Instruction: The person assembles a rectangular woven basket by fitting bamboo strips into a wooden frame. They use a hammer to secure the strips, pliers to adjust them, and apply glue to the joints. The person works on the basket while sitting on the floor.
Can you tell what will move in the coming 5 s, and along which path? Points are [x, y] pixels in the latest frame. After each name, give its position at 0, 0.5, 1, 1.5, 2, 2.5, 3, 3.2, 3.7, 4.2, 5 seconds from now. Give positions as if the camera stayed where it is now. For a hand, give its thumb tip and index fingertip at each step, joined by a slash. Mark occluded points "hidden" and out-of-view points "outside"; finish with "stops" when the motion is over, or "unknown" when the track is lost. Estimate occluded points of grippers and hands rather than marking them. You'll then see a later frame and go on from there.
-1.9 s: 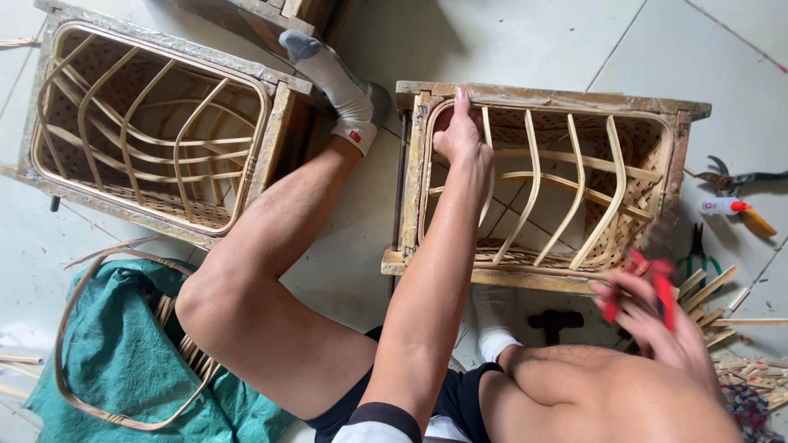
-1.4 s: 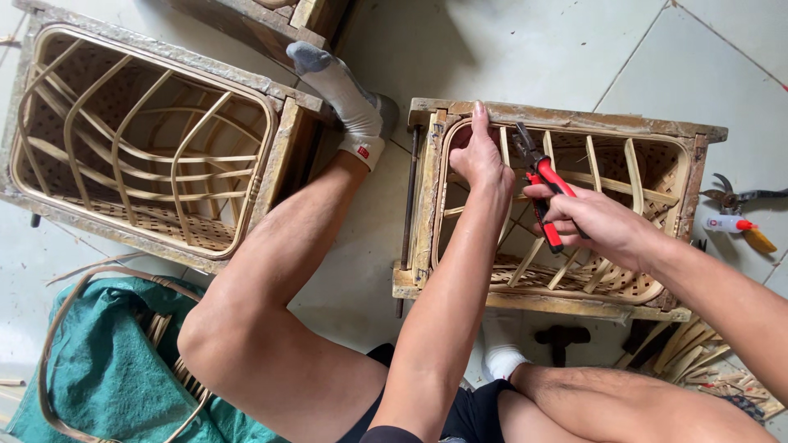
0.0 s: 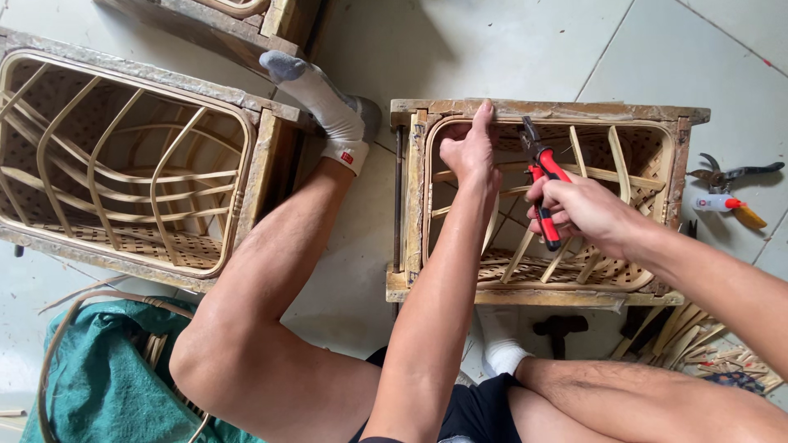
red-handled pliers: [543, 169] [595, 166] [583, 171] [495, 180] [498, 166] [480, 170] [483, 175] [543, 214] [610, 354] stops
dark hammer: [558, 330] [558, 330] [558, 330] [558, 330] [558, 330] [558, 330] [558, 330] [558, 330] [558, 330] [558, 330] [660, 303]
left hand: [487, 104]/[473, 124] [468, 123]/[448, 108] [452, 126]/[432, 101] [436, 150]/[402, 91] [437, 144]/[405, 90] [431, 210]/[412, 176] [425, 233]/[413, 200] [415, 285]/[404, 257] [421, 313]/[425, 287] [432, 305]/[454, 283] [430, 308]/[436, 283]
right hand: [544, 193]/[531, 196] [597, 198]/[573, 197] [592, 193]/[579, 212] [506, 208]/[488, 207] [495, 189]/[492, 201] [498, 203]/[515, 205] [514, 212]/[531, 215] [558, 258]/[577, 260] outside/[542, 433] [584, 404]/[586, 400] [649, 318]/[637, 322]

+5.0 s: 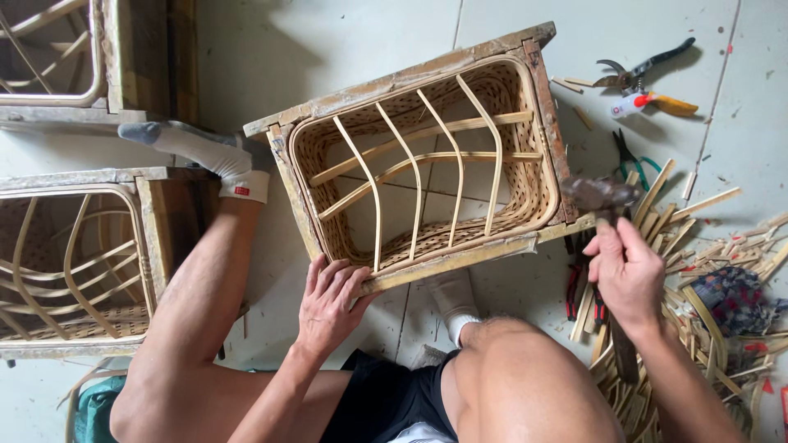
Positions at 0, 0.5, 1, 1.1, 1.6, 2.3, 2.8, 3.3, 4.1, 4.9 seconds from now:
red-handled pliers: [581, 277] [581, 277] [581, 277] [581, 277] [581, 277] [581, 277] [581, 277] [581, 277] [581, 277] [598, 276]
dark hammer: [603, 207] [595, 166] [581, 186] [592, 167] [563, 39] [406, 62] [337, 72] [300, 109] [561, 296] [528, 292]
left hand: [376, 291]/[365, 267] [374, 291]/[365, 267] [372, 289]/[362, 265] [373, 292]/[361, 265] [285, 154]/[258, 143] [305, 144]/[301, 137] [321, 179]/[312, 161] [324, 179]/[310, 162] [337, 123]/[326, 98] [341, 121]/[330, 106]
right hand: [597, 227]/[590, 235] [594, 188]/[587, 185] [590, 210]/[581, 210] [592, 192]/[586, 199] [562, 71]/[557, 94] [429, 84]/[430, 85] [364, 102]/[356, 81] [334, 123]/[325, 108] [572, 324]/[576, 316] [579, 303]/[616, 281]

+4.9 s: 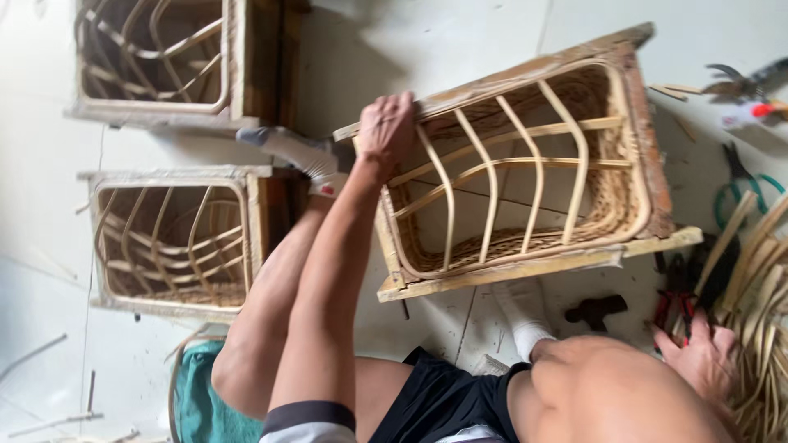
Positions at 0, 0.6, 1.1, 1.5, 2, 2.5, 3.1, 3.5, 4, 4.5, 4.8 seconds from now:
red-handled pliers: [676, 302] [661, 284] [527, 204] [455, 148] [441, 143] [437, 148] [438, 146] [484, 141] [493, 124] [417, 163] [416, 157]
left hand: [411, 119]/[402, 104] [421, 114]/[420, 98] [424, 106]/[421, 103] [425, 108]/[422, 105] [425, 101]/[420, 103] [410, 124]/[406, 107] [417, 128]/[403, 109] [415, 128]/[402, 94] [415, 125]/[403, 91] [383, 165]/[368, 153] [391, 165]/[377, 151]
right hand: [649, 331]/[697, 312] [716, 307]/[724, 287] [569, 242]/[550, 216] [496, 170]/[489, 173] [490, 161]/[497, 178] [476, 170]/[475, 177] [475, 167]/[489, 184] [508, 177]/[511, 182] [511, 158]/[523, 171] [435, 180]/[442, 191] [435, 180]/[448, 194]

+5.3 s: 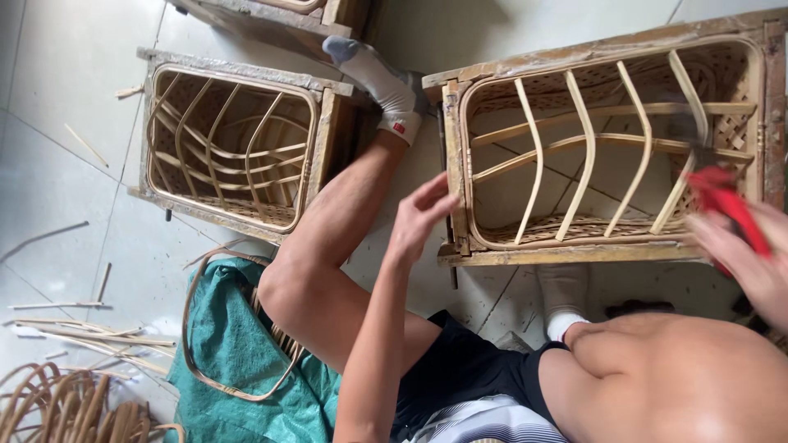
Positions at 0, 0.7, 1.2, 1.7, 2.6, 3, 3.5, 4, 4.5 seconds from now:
red-handled pliers: [717, 194] [684, 328] [675, 310] stops
white glue bottle with red cap: outside outside outside outside [644, 151] [563, 88] [524, 76] [525, 73] [568, 74]
left hand: [459, 196]/[450, 172] [478, 272]/[489, 245] [468, 266]/[496, 246] [484, 268]/[481, 231] [460, 231]/[444, 202] [442, 224]/[434, 207] stops
right hand: [606, 242]/[598, 239] [649, 347]/[670, 347] outside outside [638, 174]/[656, 140] [571, 108]/[570, 73] [535, 92]/[531, 64] [539, 84]/[543, 59] [576, 87]/[585, 63]

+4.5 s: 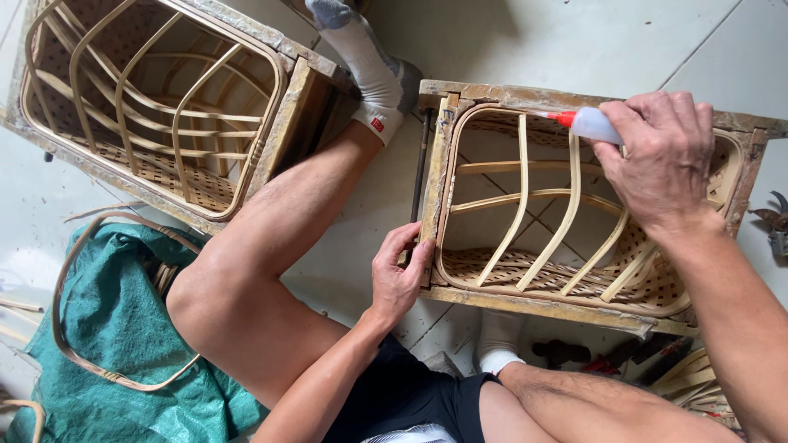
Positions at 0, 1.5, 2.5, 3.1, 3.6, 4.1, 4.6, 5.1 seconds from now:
white glue bottle with red cap: [592, 124] [672, 136] [702, 140] [751, 152] [787, 166] [782, 174] [786, 190] [728, 220]
left hand: [428, 242]/[425, 224] [424, 242]/[422, 224] [423, 240]/[420, 222] [417, 238]/[414, 221] [415, 238]/[413, 223] [412, 237]/[411, 222] stops
right hand: [594, 139]/[613, 119] [670, 147]/[689, 133] [707, 151]/[725, 137] [747, 167]/[771, 152] [769, 184]/outside [767, 190]/outside [754, 203]/outside [735, 223]/[710, 227]

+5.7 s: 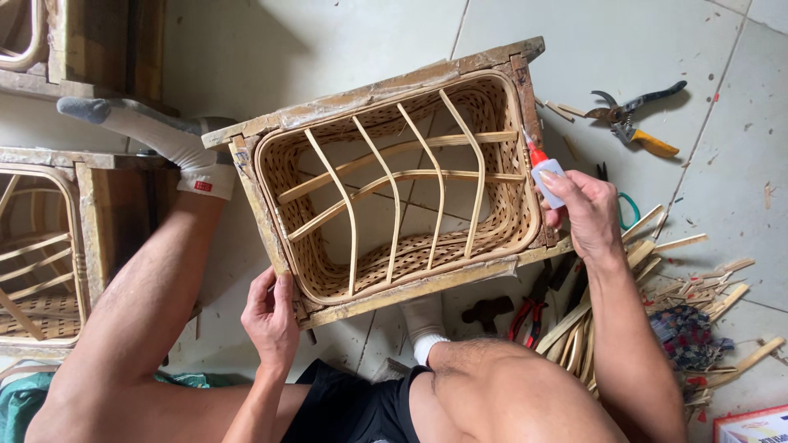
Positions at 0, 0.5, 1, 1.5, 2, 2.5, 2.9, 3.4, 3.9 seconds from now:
white glue bottle with red cap: [548, 178] [550, 187] [557, 225] [552, 230] [560, 267] [538, 271] [575, 203] [405, 196] [322, 204]
left hand: [285, 278]/[282, 264] [287, 277]/[285, 263] [287, 278]/[284, 265] [286, 279]/[283, 266] [285, 279]/[280, 264] [240, 239]/[239, 227] [324, 309]/[307, 294] [342, 268]/[343, 261] [347, 265]/[353, 262]
right hand: [553, 180]/[543, 191] [551, 187]/[544, 198] [556, 220]/[548, 227] [554, 229]/[548, 240] [563, 266]/[553, 272] [535, 285]/[549, 257] [555, 220]/[568, 200] [410, 198]/[395, 176] [332, 190]/[306, 194]

